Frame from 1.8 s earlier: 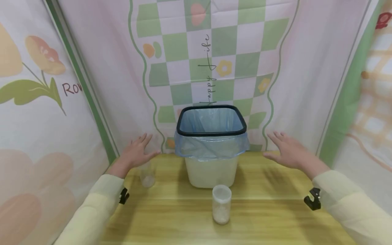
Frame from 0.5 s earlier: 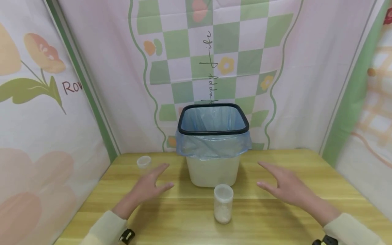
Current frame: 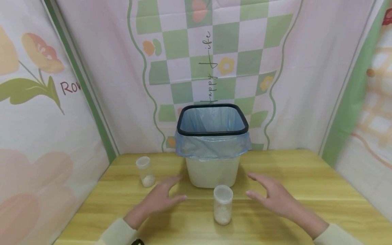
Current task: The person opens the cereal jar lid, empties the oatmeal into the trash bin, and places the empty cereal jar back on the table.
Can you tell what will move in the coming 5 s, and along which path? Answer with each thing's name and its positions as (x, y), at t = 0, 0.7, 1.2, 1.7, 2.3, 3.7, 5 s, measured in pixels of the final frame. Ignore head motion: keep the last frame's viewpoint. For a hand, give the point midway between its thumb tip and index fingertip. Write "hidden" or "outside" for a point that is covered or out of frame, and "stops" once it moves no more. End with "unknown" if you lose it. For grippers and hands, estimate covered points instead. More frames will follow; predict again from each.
clear plastic cereal jar: (223, 208) (223, 208) (223, 208) (223, 207) (222, 208) (213, 215) (208, 209)
round translucent jar lid: (223, 193) (223, 193) (223, 193) (224, 193) (223, 194) (222, 201) (215, 195)
left hand: (193, 186) (214, 196) (228, 203) (233, 205) (234, 206) (225, 213) (219, 208)
right hand: (255, 182) (241, 192) (236, 194) (232, 194) (229, 195) (227, 200) (225, 198)

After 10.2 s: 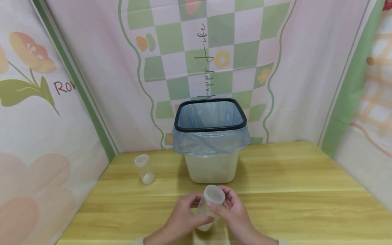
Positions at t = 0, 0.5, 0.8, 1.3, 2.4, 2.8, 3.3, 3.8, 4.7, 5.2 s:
round translucent jar lid: (214, 195) (211, 196) (210, 197) (213, 191) (215, 194) (214, 195) (216, 194) (216, 193) (220, 185) (229, 179)
right hand: (221, 196) (219, 197) (219, 198) (221, 193) (221, 194) (222, 194) (223, 194) (223, 194) (227, 186) (237, 179)

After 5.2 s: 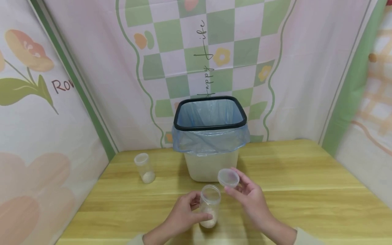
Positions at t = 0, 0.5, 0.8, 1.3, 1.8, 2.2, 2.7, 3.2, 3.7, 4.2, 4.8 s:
round translucent jar lid: (228, 178) (236, 176) (241, 177) (245, 178) (247, 180) (249, 183) (252, 186) (250, 187) (247, 191) stops
right hand: (237, 178) (244, 177) (248, 177) (252, 178) (254, 181) (256, 184) (259, 186) (256, 187) (253, 191) stops

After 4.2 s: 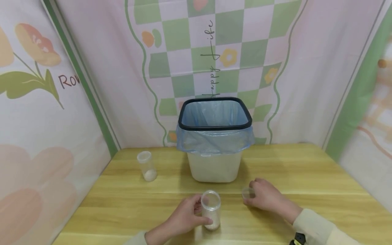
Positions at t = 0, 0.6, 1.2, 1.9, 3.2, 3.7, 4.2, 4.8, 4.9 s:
clear plastic cereal jar: (211, 210) (211, 210) (211, 210) (211, 210) (218, 207) (217, 209) (220, 210) (226, 206) (227, 204)
left hand: (220, 211) (219, 210) (219, 203) (219, 204) (217, 202) (219, 206) (220, 206) (208, 183) (205, 176)
right hand: (254, 195) (255, 194) (248, 195) (240, 204) (225, 208) (225, 209) (228, 210) (233, 207) (235, 206)

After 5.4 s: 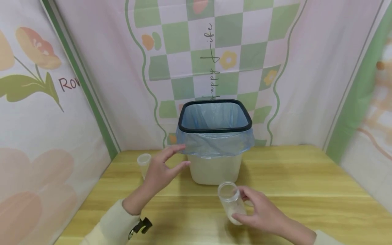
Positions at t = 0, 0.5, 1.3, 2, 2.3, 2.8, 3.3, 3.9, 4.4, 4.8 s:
clear plastic cereal jar: (232, 203) (236, 202) (240, 198) (252, 182) (260, 164) (265, 129) (261, 103) (249, 95) (243, 96) (240, 99)
left hand: (196, 156) (191, 132) (196, 123) stops
right hand: (240, 205) (243, 202) (247, 199) (261, 184) (269, 167) (275, 133) (271, 107) (261, 95) (257, 96) (255, 98)

